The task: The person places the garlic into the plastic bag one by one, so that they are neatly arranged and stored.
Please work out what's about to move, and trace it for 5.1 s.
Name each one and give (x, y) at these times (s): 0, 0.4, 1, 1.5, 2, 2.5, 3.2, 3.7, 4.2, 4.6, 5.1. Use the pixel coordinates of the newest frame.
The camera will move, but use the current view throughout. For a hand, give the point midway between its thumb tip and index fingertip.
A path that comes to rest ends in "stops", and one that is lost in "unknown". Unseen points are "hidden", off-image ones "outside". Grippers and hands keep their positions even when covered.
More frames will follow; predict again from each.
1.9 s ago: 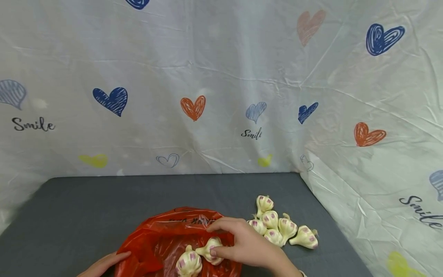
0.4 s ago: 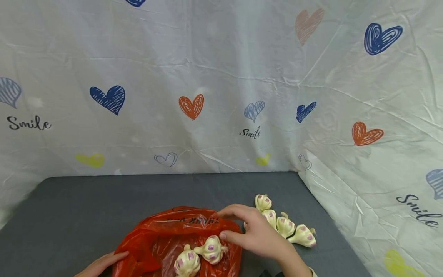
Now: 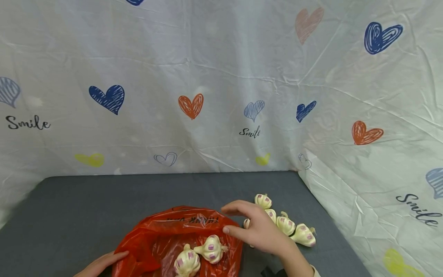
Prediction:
right hand: (220, 221) (223, 217) (226, 213) (229, 210) (232, 208) (234, 206) (236, 205) (240, 204) (247, 200) (254, 194) (260, 192)

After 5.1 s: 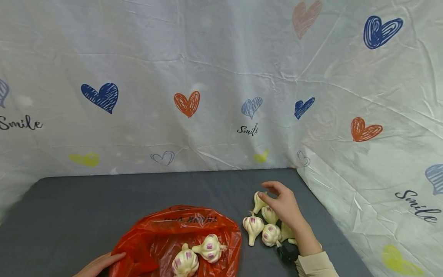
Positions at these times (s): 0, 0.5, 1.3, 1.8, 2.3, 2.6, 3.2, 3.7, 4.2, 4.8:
white garlic bulb with purple marks: (260, 200) (262, 199) (261, 202) (260, 201) (260, 198) (260, 197) (261, 195) (260, 194) (260, 193) (257, 191)

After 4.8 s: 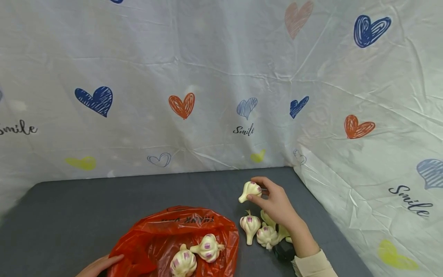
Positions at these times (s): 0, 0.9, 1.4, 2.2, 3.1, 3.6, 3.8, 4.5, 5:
white garlic bulb with purple marks: (251, 190) (242, 195) (236, 200) (229, 207) (218, 219) (212, 227) (210, 229) (209, 231) (198, 239)
right hand: (247, 189) (236, 194) (230, 199) (222, 207) (211, 218) (205, 226) (203, 228) stops

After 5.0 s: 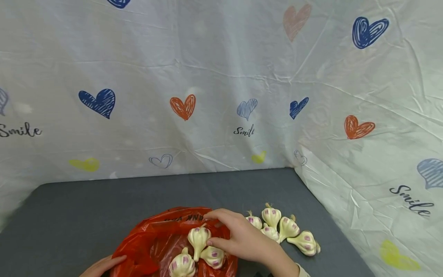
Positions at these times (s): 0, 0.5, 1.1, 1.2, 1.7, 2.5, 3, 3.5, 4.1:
white garlic bulb with purple marks: (255, 222) (255, 222) (255, 222) (255, 222) (255, 222) (255, 222) (255, 222) (255, 222) (246, 219)
right hand: (203, 230) (204, 230) (208, 223) (209, 222) (220, 211) (230, 204) (234, 205) (236, 211) (237, 215)

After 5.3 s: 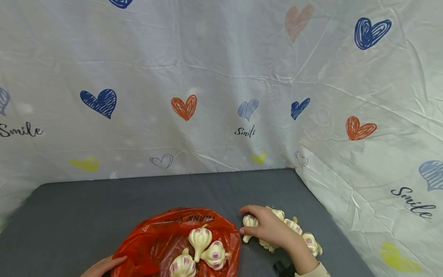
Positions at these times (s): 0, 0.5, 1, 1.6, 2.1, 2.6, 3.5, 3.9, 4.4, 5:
white garlic bulb with purple marks: (250, 224) (250, 222) (250, 219) (252, 216) (253, 213) (252, 213) (245, 220) (243, 223) (240, 224) (235, 228)
right hand: (237, 221) (237, 220) (238, 215) (238, 212) (239, 209) (237, 209) (230, 216) (227, 218) (224, 220) (220, 225)

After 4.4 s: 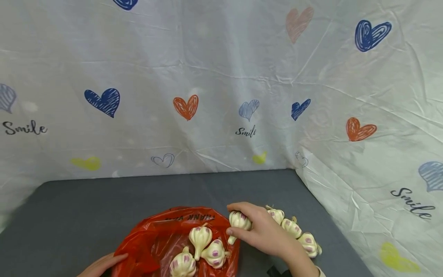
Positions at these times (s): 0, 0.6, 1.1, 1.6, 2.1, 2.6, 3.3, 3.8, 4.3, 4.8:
white garlic bulb with purple marks: (239, 222) (235, 226) (230, 231) (224, 235) (221, 236) (219, 236) (218, 234) (218, 234) (217, 234) (206, 251)
right hand: (224, 219) (220, 224) (215, 230) (209, 235) (206, 237) (203, 236) (202, 233) (203, 232) (202, 232) (191, 249)

